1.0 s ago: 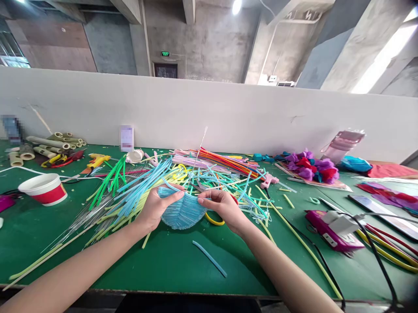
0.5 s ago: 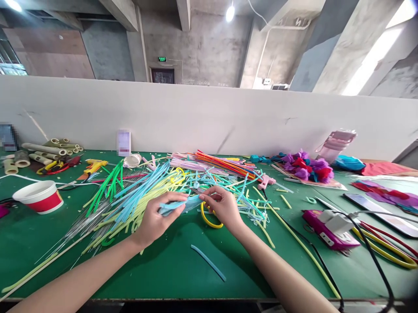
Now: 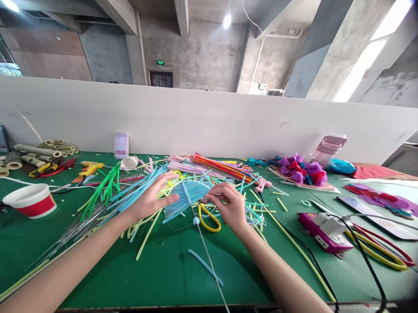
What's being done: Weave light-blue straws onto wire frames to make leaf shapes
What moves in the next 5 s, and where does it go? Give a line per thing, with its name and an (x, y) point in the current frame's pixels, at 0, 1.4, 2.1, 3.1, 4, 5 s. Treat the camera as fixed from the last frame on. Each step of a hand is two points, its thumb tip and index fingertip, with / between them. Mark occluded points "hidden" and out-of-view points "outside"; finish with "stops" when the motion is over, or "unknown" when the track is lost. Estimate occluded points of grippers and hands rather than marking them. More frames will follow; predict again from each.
light-blue woven leaf on wire frame: (185, 196) (175, 148) (177, 153) (176, 156) (180, 158) (189, 162)
left hand: (178, 194)/(181, 175) (181, 132)/(174, 132) (186, 138)/(179, 137) (183, 132)/(179, 137) (178, 132)/(172, 133) (175, 140)/(170, 140)
right hand: (209, 196)/(209, 196) (195, 138)/(192, 135) (190, 147)/(186, 143) (187, 144)/(183, 146) (190, 147)/(186, 147) (197, 147)/(191, 149)

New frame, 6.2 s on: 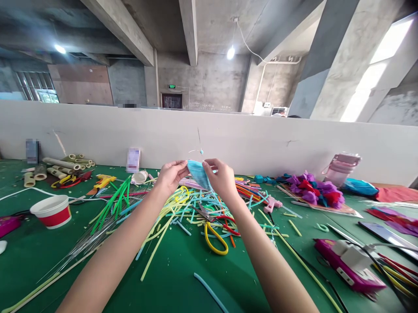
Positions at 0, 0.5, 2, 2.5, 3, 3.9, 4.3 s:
light-blue woven leaf on wire frame: (199, 175) (198, 170) (206, 176) (199, 169) (198, 170) (190, 172) (188, 183)
left hand: (190, 161)/(188, 161) (200, 163)/(199, 162) (194, 161)/(186, 152) (197, 164)/(196, 161) (197, 165)/(196, 163) (192, 159)/(192, 157) (200, 176)/(198, 171)
right hand: (204, 163)/(203, 162) (201, 162)/(196, 161) (229, 156)/(220, 159) (216, 156)/(212, 160) (214, 157)/(211, 161) (213, 160)/(216, 158) (206, 165)/(210, 157)

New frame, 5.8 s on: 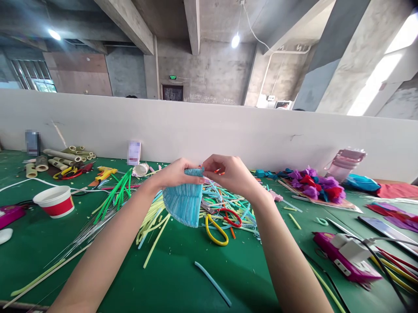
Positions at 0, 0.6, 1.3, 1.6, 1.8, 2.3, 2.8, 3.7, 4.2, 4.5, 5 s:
light-blue woven leaf on wire frame: (185, 200) (186, 189) (187, 186) (187, 189) (190, 184) (187, 188) (190, 183) (186, 165) (183, 160) (187, 158) (187, 149)
left hand: (207, 182)/(205, 182) (205, 175)/(198, 176) (205, 173)/(198, 175) (205, 175)/(199, 175) (204, 175)/(201, 170) (202, 176)/(201, 172) (204, 160)/(201, 162) (189, 140)/(179, 153) (179, 135)/(173, 148) (179, 137)/(175, 149) (183, 145)/(180, 143)
right hand: (205, 173)/(204, 172) (210, 155)/(205, 164) (202, 168)/(202, 170) (204, 164)/(201, 166) (206, 158)/(203, 161) (203, 161)/(203, 167) (207, 154)/(207, 153) (204, 161)/(196, 156) (212, 150)/(214, 149) (204, 158)/(205, 163) (208, 155)/(208, 162)

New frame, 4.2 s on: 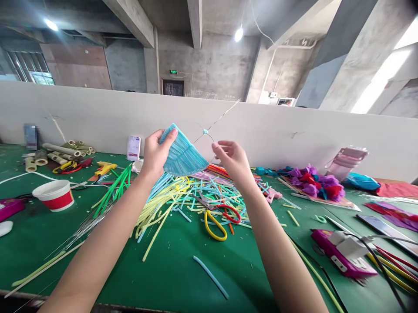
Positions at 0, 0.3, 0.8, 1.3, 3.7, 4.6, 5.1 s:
light-blue woven leaf on wire frame: (183, 155) (187, 153) (187, 144) (191, 147) (203, 208) (183, 184) (179, 229)
bundle of light-blue straws: hidden hidden hidden hidden hidden (198, 182) (200, 232)
left hand: (178, 130)/(173, 142) (179, 131)/(175, 144) (183, 140)/(180, 138) (185, 141)/(183, 140) unknown
right hand: (212, 145)/(214, 144) (204, 154)/(205, 159) (209, 150)/(208, 157) (214, 149)/(214, 155) (204, 169)/(204, 172) (210, 167)/(206, 167) (207, 212)/(208, 221)

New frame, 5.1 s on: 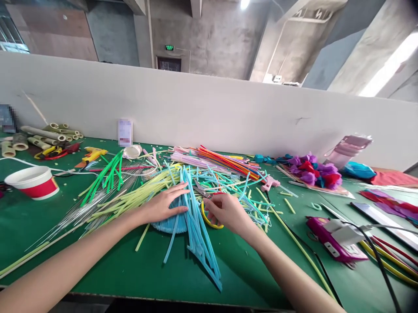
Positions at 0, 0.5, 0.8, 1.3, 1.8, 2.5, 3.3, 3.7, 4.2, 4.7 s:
light-blue woven leaf on wire frame: (173, 219) (173, 219) (173, 219) (173, 219) (173, 219) (173, 219) (173, 219) (168, 203) (166, 201) (155, 197)
bundle of light-blue straws: (195, 222) (197, 223) (195, 223) (197, 223) (197, 223) (197, 222) (200, 222) (212, 203) (214, 177) (189, 167)
left hand: (187, 210)/(191, 191) (185, 205)/(190, 199) (181, 207)/(189, 207) (182, 211)/(191, 210) (184, 216)/(193, 212) (186, 225)/(192, 214) (164, 181)/(172, 177) (166, 181)/(170, 184) (172, 186)/(165, 183) (166, 174)/(165, 176)
right hand: (203, 201)/(203, 210) (195, 214)/(188, 194) (199, 212)/(188, 209) (196, 210)/(190, 201) (195, 208)/(193, 196) (206, 210)/(190, 201) (180, 197)/(192, 178) (195, 182)/(198, 168) (198, 163)/(197, 153) (182, 161)/(183, 164)

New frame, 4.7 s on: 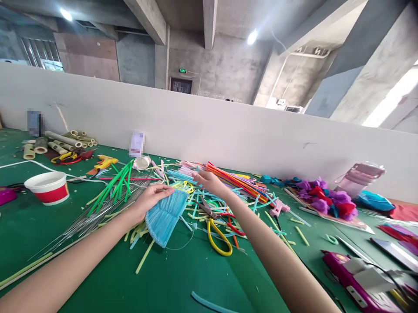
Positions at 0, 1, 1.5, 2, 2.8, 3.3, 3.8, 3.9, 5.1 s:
light-blue woven leaf on wire frame: (166, 215) (175, 186) (173, 182) (206, 173) (204, 177) (201, 180) (197, 185) stops
bundle of light-blue straws: (196, 183) (215, 187) (215, 187) (215, 187) (215, 187) (215, 187) (215, 187) (215, 187) (196, 179)
left hand: (176, 190)/(174, 190) (170, 179)/(177, 178) (152, 171)/(171, 173) (169, 185)/(186, 192) (171, 193)/(182, 194) (171, 190)/(178, 195) (177, 196)/(185, 199) (179, 197)/(188, 200) (187, 204)/(193, 208)
right hand: (191, 177)/(191, 180) (198, 204)/(200, 189) (202, 202)/(200, 213) (213, 197)/(206, 198) (205, 204)/(199, 212) unknown

